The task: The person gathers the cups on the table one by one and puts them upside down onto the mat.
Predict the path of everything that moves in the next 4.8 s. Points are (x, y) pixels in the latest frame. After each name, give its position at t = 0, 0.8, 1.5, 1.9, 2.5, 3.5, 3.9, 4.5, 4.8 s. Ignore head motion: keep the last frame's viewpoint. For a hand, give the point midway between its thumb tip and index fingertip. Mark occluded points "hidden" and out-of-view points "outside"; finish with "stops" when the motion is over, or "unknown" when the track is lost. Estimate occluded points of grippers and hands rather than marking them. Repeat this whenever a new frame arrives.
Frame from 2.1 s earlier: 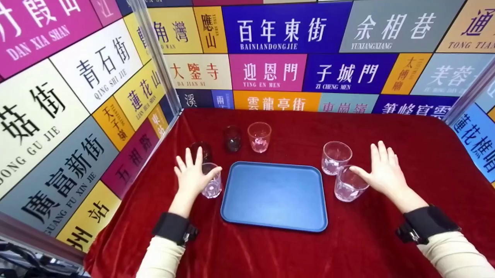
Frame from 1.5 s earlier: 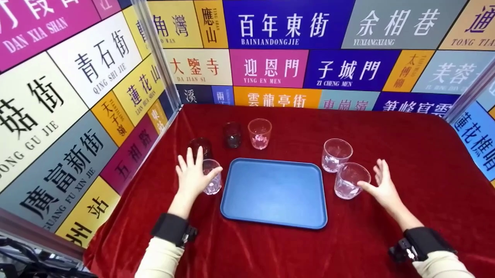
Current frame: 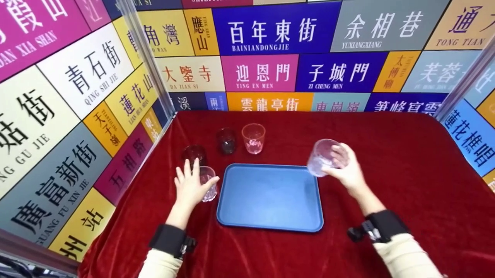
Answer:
clear plastic cup: (325, 158) (298, 171) stops
right hand: (332, 152) (307, 163) (313, 162) (353, 152) (349, 160) (342, 147) (316, 155) (306, 164) (307, 161)

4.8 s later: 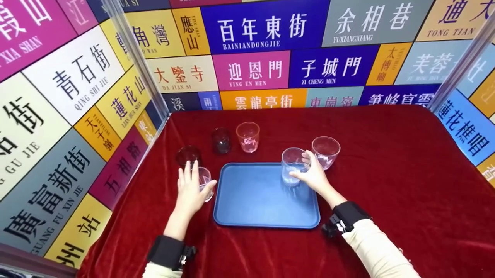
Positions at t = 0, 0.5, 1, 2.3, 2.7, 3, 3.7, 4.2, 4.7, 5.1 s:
clear plastic cup: (293, 166) (294, 154) (293, 157) (287, 161) (281, 163) (290, 172) (301, 177) (302, 176) (301, 170) (301, 170)
right hand: (302, 158) (315, 150) (307, 158) (302, 164) (326, 170) (345, 183) (358, 190) stops

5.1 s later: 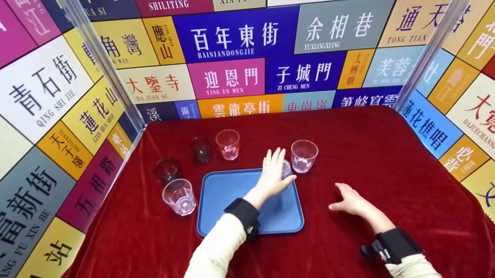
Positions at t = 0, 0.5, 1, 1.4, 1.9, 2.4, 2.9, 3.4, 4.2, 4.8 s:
clear plastic cup: (304, 156) (304, 156) (303, 156) (304, 156) (306, 155) (308, 162) (291, 172) (282, 175) (284, 189) (281, 204)
left hand: (294, 161) (272, 175) (264, 177) (263, 178) (265, 177) (274, 174) (288, 173) (284, 175) (288, 187) (293, 199)
right hand: (337, 190) (322, 160) (309, 150) (309, 151) (312, 148) (316, 156) (305, 168) (301, 171) (329, 167) (326, 167)

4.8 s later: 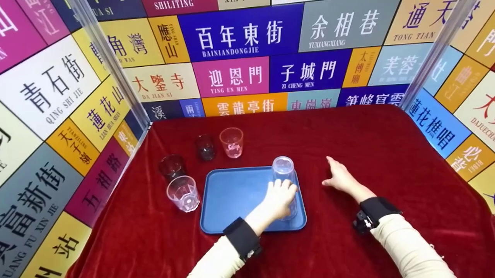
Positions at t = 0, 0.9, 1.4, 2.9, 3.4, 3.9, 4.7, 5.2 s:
clear faceted cup: (183, 194) (183, 194) (183, 194) hidden hidden (238, 171) (254, 172) (252, 169)
left hand: (296, 197) (256, 161) (179, 188) unknown
right hand: (330, 166) (336, 159) (336, 159) (339, 160) (339, 161) (318, 151) (265, 171) (262, 166)

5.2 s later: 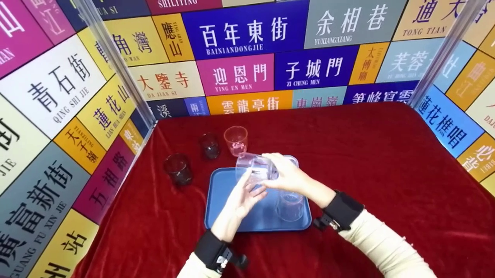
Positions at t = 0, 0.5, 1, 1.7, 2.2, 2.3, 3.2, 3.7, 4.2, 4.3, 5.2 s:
large smoky dark cup: (178, 169) (178, 169) (178, 169) (178, 169) (178, 169) (178, 169) (178, 169) (178, 168) (178, 168) (178, 166) (229, 161)
left hand: (255, 168) (234, 180) (229, 188) (225, 192) (218, 188) (213, 187) (177, 172) (181, 164) (182, 161) (183, 160) (223, 155)
right hand: (266, 165) (259, 158) (257, 164) (258, 168) (276, 131) (294, 126) (345, 159) (345, 165) (349, 169) unknown

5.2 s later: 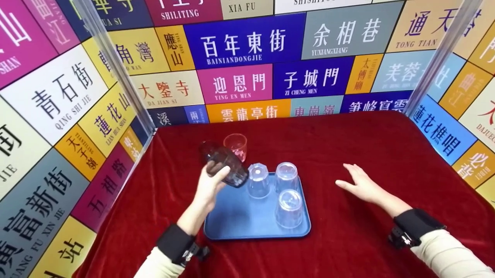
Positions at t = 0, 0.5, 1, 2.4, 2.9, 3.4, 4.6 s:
large smoky dark cup: (229, 168) (250, 169) (266, 165) (260, 213) stops
left hand: (223, 162) (242, 162) (258, 160) unknown
right hand: (345, 170) (313, 158) (281, 165) (258, 201) (258, 207) (258, 200) (399, 194)

